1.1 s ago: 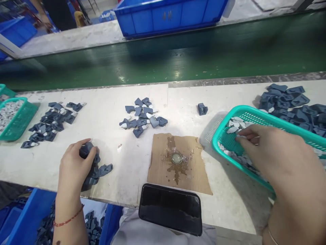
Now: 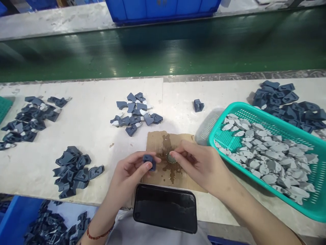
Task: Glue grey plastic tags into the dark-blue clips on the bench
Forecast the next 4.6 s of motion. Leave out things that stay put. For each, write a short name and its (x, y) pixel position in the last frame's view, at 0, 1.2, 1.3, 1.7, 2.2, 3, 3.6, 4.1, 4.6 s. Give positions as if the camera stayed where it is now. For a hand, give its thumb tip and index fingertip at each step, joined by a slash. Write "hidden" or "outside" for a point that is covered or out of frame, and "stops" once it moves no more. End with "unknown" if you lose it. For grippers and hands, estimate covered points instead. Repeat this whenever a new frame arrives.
dark-blue clip: (149, 161) (157, 169) (157, 169) (157, 169) (163, 180) (169, 182) (130, 145) (124, 132) (124, 132)
grey plastic tag: (172, 155) (165, 164) (164, 164) (162, 165) (167, 165) (172, 167) (135, 138) (127, 124) (127, 124)
left hand: (153, 160)/(155, 156) (159, 166)/(167, 172) (160, 165)/(166, 173) (159, 164)/(164, 176) (163, 166)/(177, 171) (175, 173)/(179, 177) (139, 146)/(136, 138) (87, 146)/(79, 138) (82, 147)/(70, 143)
right hand: (174, 152)/(181, 162) (164, 157)/(171, 168) (163, 158)/(170, 169) (160, 158)/(165, 168) (160, 176)/(161, 163) (166, 174)/(167, 166) (206, 139)/(206, 139) (217, 143)/(218, 143) (222, 128)/(227, 129)

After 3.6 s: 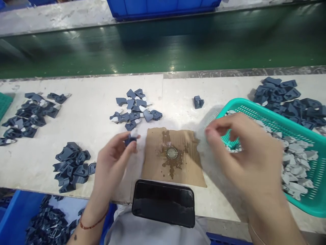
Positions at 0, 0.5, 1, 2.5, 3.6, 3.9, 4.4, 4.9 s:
dark-blue clip: (129, 141) (123, 129) stops
grey plastic tag: (134, 134) (127, 121) stops
grey plastic tag: hidden hidden (229, 119) (173, 150) (173, 149) (175, 149) (171, 160) (167, 161)
left hand: (138, 142)/(135, 135) (87, 142)/(78, 134) (81, 143)/(70, 139) unknown
right hand: (205, 134)/(204, 135) (216, 141)/(217, 141) (221, 125)/(226, 125) (172, 148)/(176, 156) (170, 144)/(172, 150) (170, 141)/(173, 150) (167, 153)/(173, 162) (166, 157)/(169, 167)

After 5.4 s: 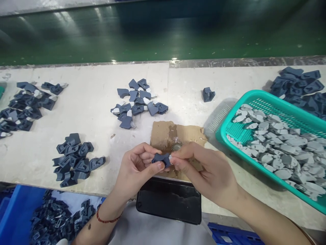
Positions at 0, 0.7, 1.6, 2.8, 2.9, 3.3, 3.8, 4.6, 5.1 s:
dark-blue clip: (161, 161) (165, 167) (171, 173) (108, 124) stops
grey plastic tag: (171, 159) (168, 153) (172, 158) (114, 118) stops
dark-blue clip: hidden hidden hidden hidden hidden (70, 135) (116, 144) (157, 152) (160, 154)
grey plastic tag: hidden hidden hidden hidden (235, 135) (186, 146) (180, 144) (177, 146) (184, 144)
left hand: (165, 161)/(161, 158) (169, 166)/(172, 171) (178, 167)/(174, 176) (77, 138)/(69, 128) (75, 139)/(63, 130) (79, 136)/(74, 133) (123, 147)/(117, 139) (162, 157)/(166, 144) (165, 158)/(158, 149)
right hand: (172, 157)/(175, 168) (163, 162)/(163, 149) (168, 165)/(169, 160) unknown

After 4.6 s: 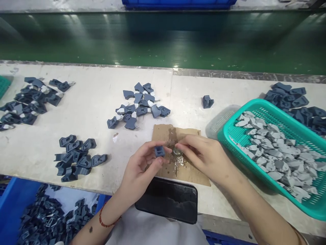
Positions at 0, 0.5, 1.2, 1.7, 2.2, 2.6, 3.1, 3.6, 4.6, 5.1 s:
dark-blue clip: (159, 151) (162, 153) (164, 156) (164, 159) (162, 156) (158, 159) (160, 161) (162, 159) (107, 121) (107, 121)
grey plastic tag: (177, 147) (184, 146) (176, 154) (176, 155) (173, 153) (169, 157) (170, 160) (172, 159) (117, 120) (117, 120)
left hand: (163, 156)/(168, 144) (167, 158)/(161, 148) (170, 161)/(169, 152) (171, 161)/(170, 154) (169, 158)/(168, 152) (166, 160)/(167, 155) (166, 164)/(169, 156) (168, 160)/(173, 153) (80, 136)/(72, 125) (74, 138)/(74, 137)
right hand: (179, 145)/(183, 153) (182, 135)/(188, 147) (176, 142)/(187, 159) (175, 145)/(183, 162) (175, 144)/(178, 157) (173, 157)/(185, 172) (175, 161)/(187, 173) (176, 157)/(188, 171) (247, 132)/(236, 128) (250, 122)/(244, 122)

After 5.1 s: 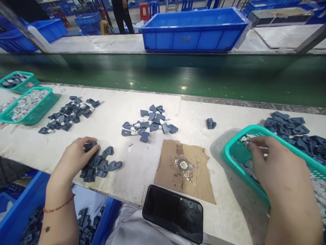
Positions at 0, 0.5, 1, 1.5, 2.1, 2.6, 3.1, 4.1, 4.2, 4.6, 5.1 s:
dark-blue clip: (90, 146) (107, 143) (165, 167) (169, 167) (171, 172) (171, 172) (172, 174) (125, 136) (122, 138) stops
grey plastic tag: (247, 139) (199, 161) (187, 161) (185, 161) (180, 167) (178, 169) (176, 165) (130, 130) (130, 133) (130, 138) (130, 138)
left hand: (99, 143)/(98, 143) (110, 137)/(109, 132) (171, 171)/(169, 163) (173, 169)/(173, 164) (177, 174)/(177, 169) (176, 174)/(176, 170) (177, 172)/(174, 171) (132, 139)/(128, 132) (124, 136)/(120, 127) (115, 151)/(115, 140) (116, 164)/(119, 160)
right hand: (251, 145)/(247, 144) (198, 153)/(204, 167) (187, 159)/(191, 167) (188, 160)/(192, 168) (180, 159)/(187, 170) (178, 162)/(183, 172) (175, 179)/(169, 155) (256, 142)/(249, 139) (254, 146)/(247, 136) (242, 148)/(237, 147) (245, 139)/(243, 132)

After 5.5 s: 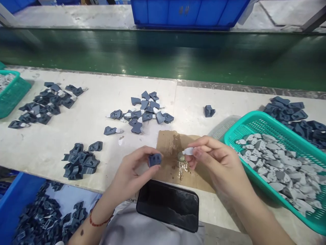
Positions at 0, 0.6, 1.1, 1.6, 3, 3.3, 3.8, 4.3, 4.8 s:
dark-blue clip: (155, 159) (165, 163) (159, 160) (163, 164) (165, 167) (165, 171) (174, 177) (130, 139) (149, 141)
grey plastic tag: (188, 151) (174, 159) (184, 154) (183, 154) (172, 161) (168, 158) (176, 161) (135, 134) hidden
left hand: (158, 163)/(161, 156) (168, 169)/(172, 162) (162, 162)/(167, 157) (166, 167)/(168, 162) (168, 168)/(172, 162) (168, 166)/(176, 171) (179, 167)/(179, 183) (139, 141)/(136, 135) (101, 141)/(98, 129)
right hand: (191, 148)/(187, 150) (174, 157)/(174, 161) (189, 153)/(186, 159) (186, 153)/(185, 159) (172, 157)/(171, 161) (171, 173)/(163, 150) (171, 169)/(168, 155) (240, 136)/(232, 143) (238, 146)/(239, 146)

